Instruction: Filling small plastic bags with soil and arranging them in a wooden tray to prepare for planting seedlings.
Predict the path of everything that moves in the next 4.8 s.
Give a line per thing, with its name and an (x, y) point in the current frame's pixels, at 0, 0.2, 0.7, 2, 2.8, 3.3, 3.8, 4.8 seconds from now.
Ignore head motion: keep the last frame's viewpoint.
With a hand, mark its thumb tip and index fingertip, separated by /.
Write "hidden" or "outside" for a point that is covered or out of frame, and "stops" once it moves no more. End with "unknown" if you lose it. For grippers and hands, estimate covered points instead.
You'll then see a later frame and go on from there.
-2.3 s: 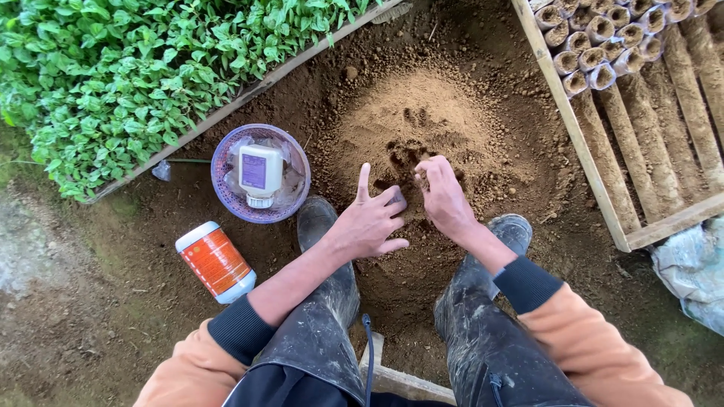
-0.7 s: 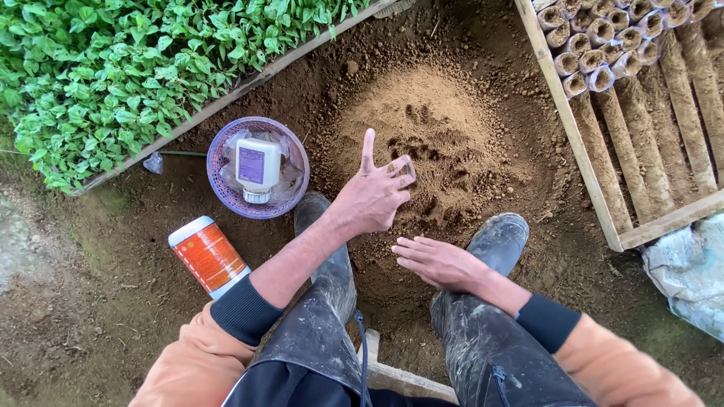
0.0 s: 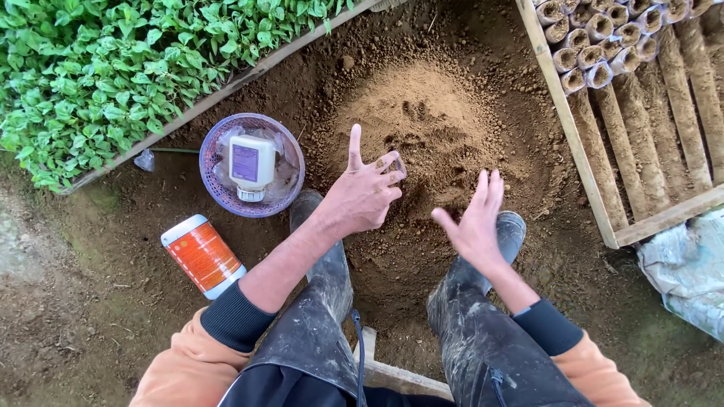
small plastic seedling bag: (396, 167) (395, 168) (393, 174) (400, 177) (395, 182) (395, 183) (397, 179) (401, 177)
left hand: (380, 189)/(390, 192) (379, 190)/(388, 192) (380, 193)/(385, 195) (391, 197)/(394, 194) (386, 192)/(389, 187) (388, 194)/(389, 191) (391, 198)/(391, 196) (392, 207)/(390, 200)
right hand: (431, 210)/(474, 169) (411, 230)/(463, 187) (418, 193)/(429, 162) (429, 177)/(428, 166) (429, 184)/(395, 159) (425, 191)/(393, 161) (433, 194)/(406, 167) (432, 195)/(458, 156)

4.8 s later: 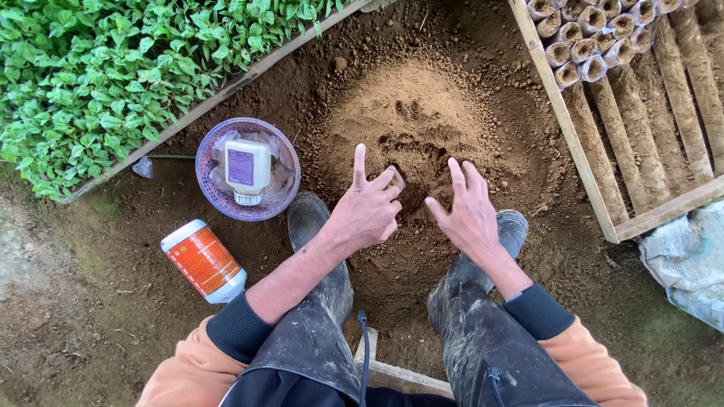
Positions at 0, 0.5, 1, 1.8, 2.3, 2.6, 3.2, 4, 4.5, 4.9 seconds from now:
right hand: (429, 196)/(453, 156) (426, 181)/(422, 173) (420, 197)/(419, 168) (415, 188)/(396, 176) (430, 206)/(434, 186) (411, 203)/(408, 173) (407, 198)/(409, 171) (415, 198)/(405, 175) (404, 193)/(398, 177) (416, 189)/(395, 179)

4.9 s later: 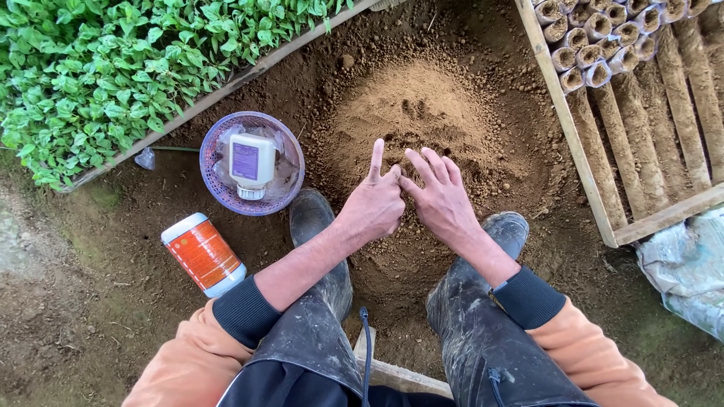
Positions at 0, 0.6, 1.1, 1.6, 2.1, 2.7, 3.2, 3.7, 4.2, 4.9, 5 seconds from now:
small plastic seedling bag: (398, 180) (400, 179) (397, 178) (398, 177) (403, 171) (392, 190) (392, 190) (383, 186) (393, 185) (410, 196) (409, 195)
left hand: (393, 204)/(385, 193) (395, 204)/(386, 195) (393, 204)/(384, 196) (391, 207)/(388, 195) (381, 179)/(387, 180) (394, 156)/(408, 178) (394, 160)/(407, 180) (385, 159)/(396, 175) (394, 161)/(405, 178) (419, 171)/(431, 187) (417, 172)/(427, 187)
right hand: (423, 187)/(402, 176) (433, 203)/(430, 190) (414, 190)/(402, 174) (417, 185)/(403, 175) (411, 180)/(410, 177) (395, 205)/(396, 185) (390, 227)/(385, 189) (436, 177)/(438, 149) (439, 179)/(435, 175) (411, 226)/(410, 182) (408, 230)/(401, 184)

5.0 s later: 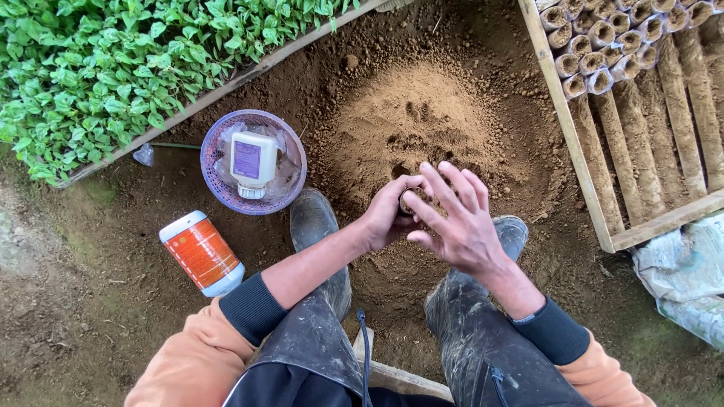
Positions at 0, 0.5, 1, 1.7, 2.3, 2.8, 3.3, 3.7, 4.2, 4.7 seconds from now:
small plastic seedling bag: (411, 201) (407, 200) (391, 190) (399, 188) (409, 196) (406, 196) stops
left hand: (418, 178)/(428, 193) (416, 176)/(425, 194) (397, 165)/(407, 182) (400, 167)/(412, 180) (416, 172)/(428, 186) (412, 174)/(424, 189) (410, 177)/(421, 190) (412, 175)/(422, 193) (406, 169)/(412, 185) (408, 176)/(416, 191)
right hand: (409, 237)/(403, 191) (411, 229)/(409, 187) (445, 184)/(452, 156) (443, 184)/(438, 179) (406, 226)/(408, 183) (409, 227)/(405, 186) (403, 232)/(403, 186) (406, 231)/(402, 186) (412, 227)/(416, 175) (403, 233)/(404, 184)

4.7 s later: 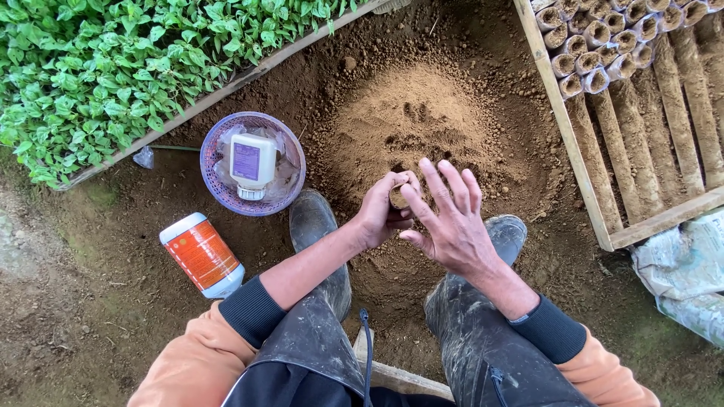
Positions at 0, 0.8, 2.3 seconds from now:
small plastic seedling bag: (400, 197) (401, 198) (434, 204)
left hand: (406, 176)/(414, 191) (411, 176)/(420, 191) (406, 167)/(441, 189)
right hand: (402, 233)/(402, 184) (407, 229)/(400, 189) (422, 217)/(425, 192)

